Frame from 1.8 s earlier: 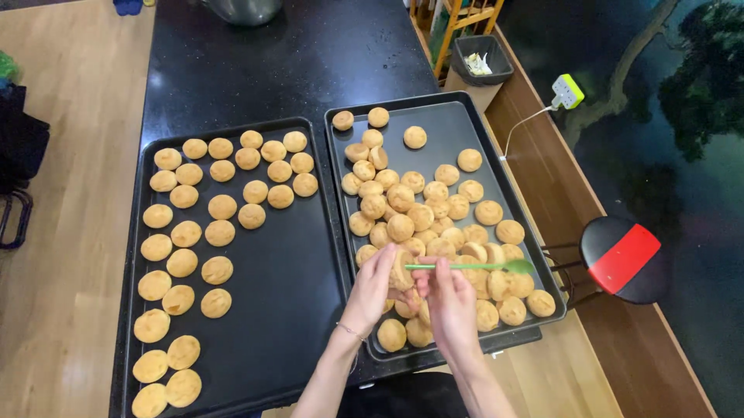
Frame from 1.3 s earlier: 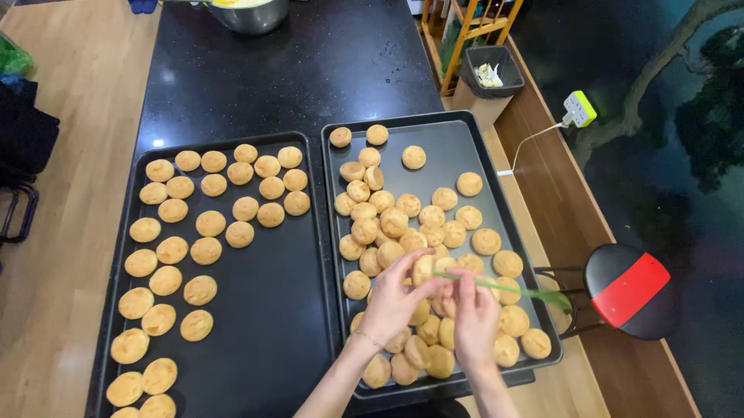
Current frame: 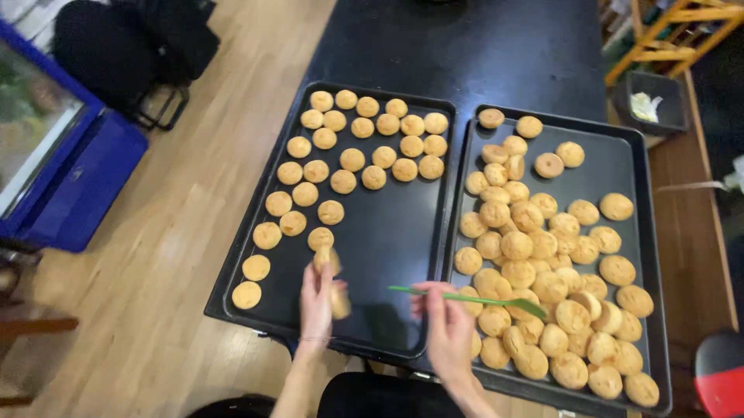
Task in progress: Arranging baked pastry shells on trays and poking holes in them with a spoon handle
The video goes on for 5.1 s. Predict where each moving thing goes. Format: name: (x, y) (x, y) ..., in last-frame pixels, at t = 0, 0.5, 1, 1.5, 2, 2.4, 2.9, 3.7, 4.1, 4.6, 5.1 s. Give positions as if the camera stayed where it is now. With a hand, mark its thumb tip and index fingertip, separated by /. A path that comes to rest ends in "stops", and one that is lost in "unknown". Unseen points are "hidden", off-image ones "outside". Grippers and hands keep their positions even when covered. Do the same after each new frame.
green plastic spoon: (471, 298) (513, 355) (566, 313) (610, 319) (723, 323) (635, 318) (653, 303) (644, 289) (593, 329) (574, 359) (701, 295)
round pastry shell: (327, 261) (445, 245) (484, 248) (503, 205) (544, 217) (520, 260) (547, 238) (535, 162) stops
round pastry shell: (338, 302) (426, 303) (471, 300) (525, 254) hidden hidden hidden hidden hidden hidden hidden
round pastry shell: (373, 176) (373, 176) (373, 176) (373, 176) (373, 176) (373, 176) (373, 176) (376, 180) (479, 266) (490, 290) (605, 231)
left hand: (326, 266)/(327, 258) (423, 240)/(459, 265) (465, 241)/(485, 260) (504, 212)/(495, 199) (553, 197)/(579, 198) (530, 224)/(559, 244) (571, 224)/(572, 243) (384, 197)/(386, 175) (460, 234)/(495, 263) (489, 277)/(499, 276) (617, 241)/(608, 221)
right hand: (435, 292)/(413, 292) (463, 319)/(447, 311) (519, 300)/(486, 298) (580, 295)/(548, 283) (673, 277)/(636, 259) (565, 265)/(553, 253) (604, 269)/(582, 258) (607, 268)/(581, 264) (544, 291)/(511, 287) (530, 316)/(504, 300) (658, 266)/(622, 260)

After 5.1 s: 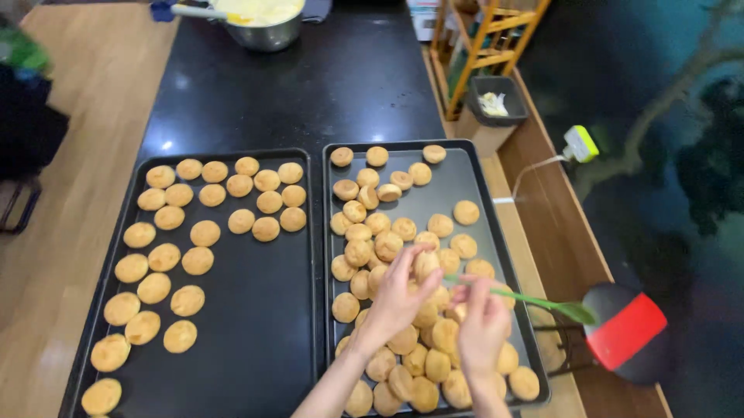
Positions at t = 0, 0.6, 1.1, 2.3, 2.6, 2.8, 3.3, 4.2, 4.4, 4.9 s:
green plastic spoon: (520, 297) (480, 271) (354, 370) (551, 304) (535, 288) (506, 300) (487, 306) (508, 284) (500, 277) (376, 310)
round pastry shell: (187, 300) (189, 298) (270, 285) (396, 190) (420, 257) (406, 277) (406, 290) hidden hidden hidden
round pastry shell: (179, 337) (231, 334) (285, 332) hidden hidden hidden hidden hidden hidden hidden
left hand: (438, 271)/(433, 248) (211, 302)/(177, 287) (243, 296)/(289, 290) (397, 178)/(396, 185) (393, 236)/(428, 253) (386, 257)/(413, 266) (399, 269)/(417, 277) (390, 205)/(358, 198) (271, 239)/(264, 230) (181, 390)/(131, 375)
right hand: (482, 280)/(459, 279) (448, 265)/(432, 272) (303, 355)/(289, 352) (520, 284)/(498, 276) (488, 272)/(461, 270) (454, 286)/(434, 286) (437, 303)/(418, 296) (475, 272)/(455, 277) (465, 266)/(451, 265) (339, 308)/(325, 314)

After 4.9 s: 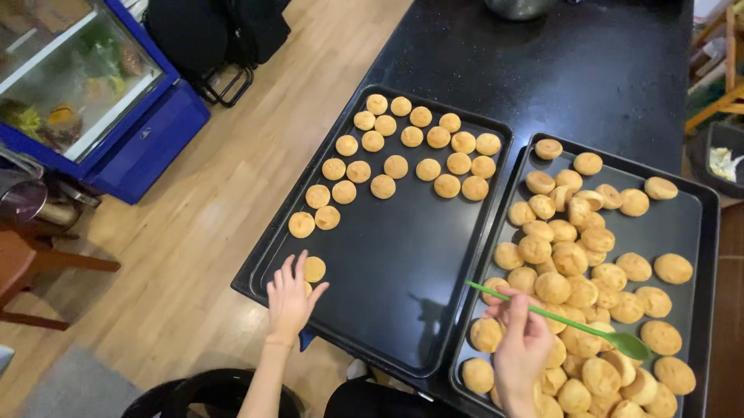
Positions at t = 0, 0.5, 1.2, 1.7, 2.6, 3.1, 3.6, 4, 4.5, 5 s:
green plastic spoon: (560, 319) (548, 380) (708, 385) outside (738, 376) outside outside outside (515, 293) (477, 306)
round pastry shell: (313, 269) (473, 258) (650, 296) (668, 224) (653, 314) outside (639, 227) (652, 229) stops
round pastry shell: (302, 289) (456, 302) (610, 337) hidden hidden hidden hidden hidden hidden hidden
round pastry shell: (301, 224) (301, 224) (301, 224) (301, 224) (301, 224) (301, 224) (301, 224) (301, 224) (344, 239) (403, 259)
round pastry shell: (327, 217) (327, 217) (327, 217) (327, 217) (327, 217) (327, 217) (327, 217) (327, 217) (327, 217) (414, 213)
left hand: (328, 283)/(304, 252) (443, 247)/(481, 260) (602, 285)/(609, 266) (628, 198)/(640, 211) (632, 284)/(640, 311) outside (645, 236)/(626, 208) (436, 211)/(416, 191) (338, 239)/(317, 212) (391, 213)/(424, 235)
right hand: (521, 296)/(498, 294) (506, 334)/(484, 319) (645, 351)/(603, 340) outside (657, 329)/(641, 318) outside/(742, 357) outside (737, 352)/(705, 344) (486, 267)/(466, 263) (444, 275)/(427, 269)

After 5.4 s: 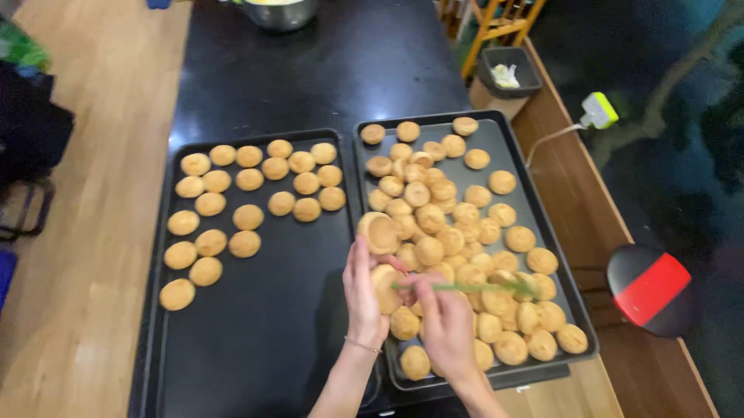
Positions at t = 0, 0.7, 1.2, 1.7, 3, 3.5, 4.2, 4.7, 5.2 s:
green plastic spoon: (465, 288) (686, 300) (618, 302) (609, 278) (493, 255) (392, 312) (526, 318) (640, 299) (609, 302)
round pastry shell: (378, 232) (506, 208) (524, 268) (543, 264) hidden hidden hidden hidden hidden
round pastry shell: (177, 294) (177, 294) (177, 294) (177, 294) hidden (297, 287) (453, 280) hidden hidden
round pastry shell: (206, 271) (206, 271) (206, 271) (206, 271) (206, 271) (285, 249) (446, 235) (496, 218) (525, 267)
left hand: (359, 240)/(382, 251) (513, 208)/(500, 210) (503, 246)/(530, 258) (545, 251)/(546, 264) (234, 273)/(194, 266) (263, 255)/(299, 247) (421, 235)/(467, 247) (495, 209)/(496, 213) (512, 247)/(528, 252)
right hand: (422, 283)/(401, 297) (654, 282)/(625, 277) (566, 278)/(549, 271) (568, 266)/(546, 271) (460, 245)/(443, 250) (351, 300)/(332, 296) (495, 296)/(472, 284) (607, 277)/(578, 273) (545, 276)/(531, 273)

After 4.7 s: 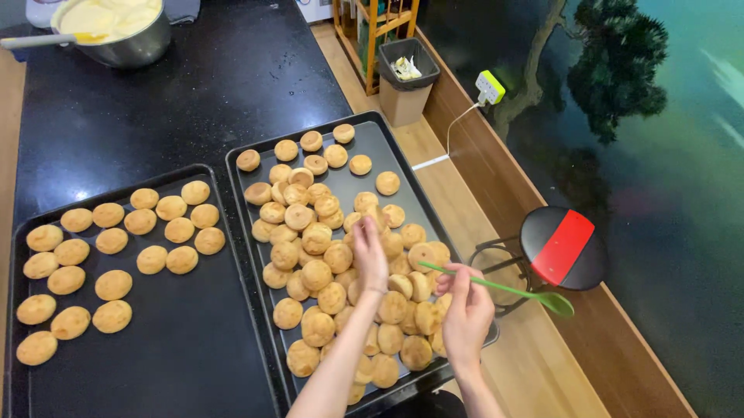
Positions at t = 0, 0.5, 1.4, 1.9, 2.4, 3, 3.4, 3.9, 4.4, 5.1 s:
green plastic spoon: (498, 286) (455, 303) (469, 308) (487, 254) (375, 265) (329, 333) (420, 322) (467, 278) (413, 310) (437, 269)
round pastry shell: (371, 229) (374, 285) (380, 270) hidden hidden hidden hidden hidden hidden hidden
round pastry shell: (113, 284) (113, 284) (113, 284) (113, 284) (114, 280) (265, 302) (338, 303) (371, 259) hidden hidden
round pastry shell: (112, 316) (112, 316) (112, 316) (112, 316) (164, 329) (262, 354) (340, 354) (343, 323) (344, 299) (369, 303)
left hand: (367, 221)/(376, 221) (359, 267)/(383, 265) (394, 265)/(388, 247) (306, 221)/(292, 211) (124, 284)/(101, 271) (242, 304)/(270, 276) (337, 308)/(344, 280) (385, 259)/(379, 254) (320, 266)/(356, 275) (367, 305)/(377, 284)
right hand: (466, 270)/(444, 271) (390, 292)/(382, 290) (415, 279)/(400, 274) (464, 249)/(448, 251) (341, 266)/(327, 274) (275, 319)/(265, 315) (381, 308)/(361, 304) (437, 271)/(416, 277) (371, 305)/(361, 305) (403, 283)/(388, 301)

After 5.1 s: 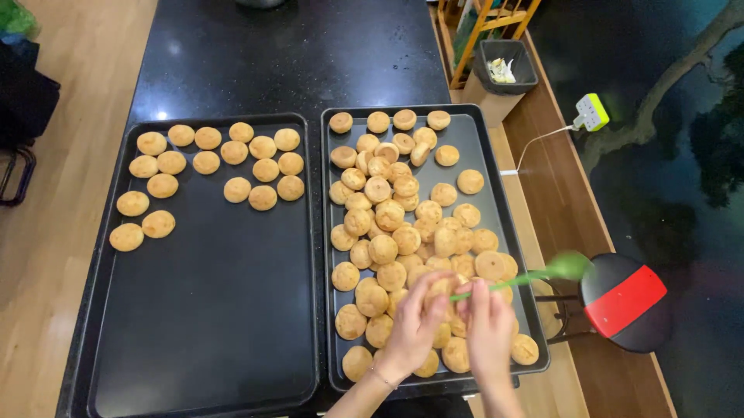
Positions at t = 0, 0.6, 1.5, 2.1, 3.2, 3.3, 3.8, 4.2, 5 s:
green plastic spoon: (517, 281) (475, 263) (465, 337) (559, 321) (397, 281) (386, 287) (421, 369) (471, 350) (549, 307)
round pastry shell: (237, 189) (237, 189) (390, 300) (486, 290) hidden hidden hidden hidden hidden
round pastry shell: (126, 237) (126, 237) (126, 237) (126, 237) hidden hidden (355, 291) (401, 292) hidden
round pastry shell: (158, 223) (158, 223) (158, 223) (158, 223) (206, 230) (197, 223) (356, 238) (382, 244) (419, 259)
left hand: (445, 294)/(455, 277) (260, 234)/(253, 198) (380, 270)/(409, 293) (492, 304)/(489, 275) (218, 240)/(195, 223) (209, 230)/(184, 218) (331, 240)/(361, 262) (368, 260)/(360, 247) (401, 241)/(425, 246)
right hand: (477, 284)/(455, 297) (443, 257)/(424, 266) (408, 306)/(397, 304) (520, 300)/(492, 300) (360, 271)/(345, 273) (351, 277)/(334, 278) (372, 315)/(364, 304) (437, 315)/(421, 301) (504, 285)/(475, 276)

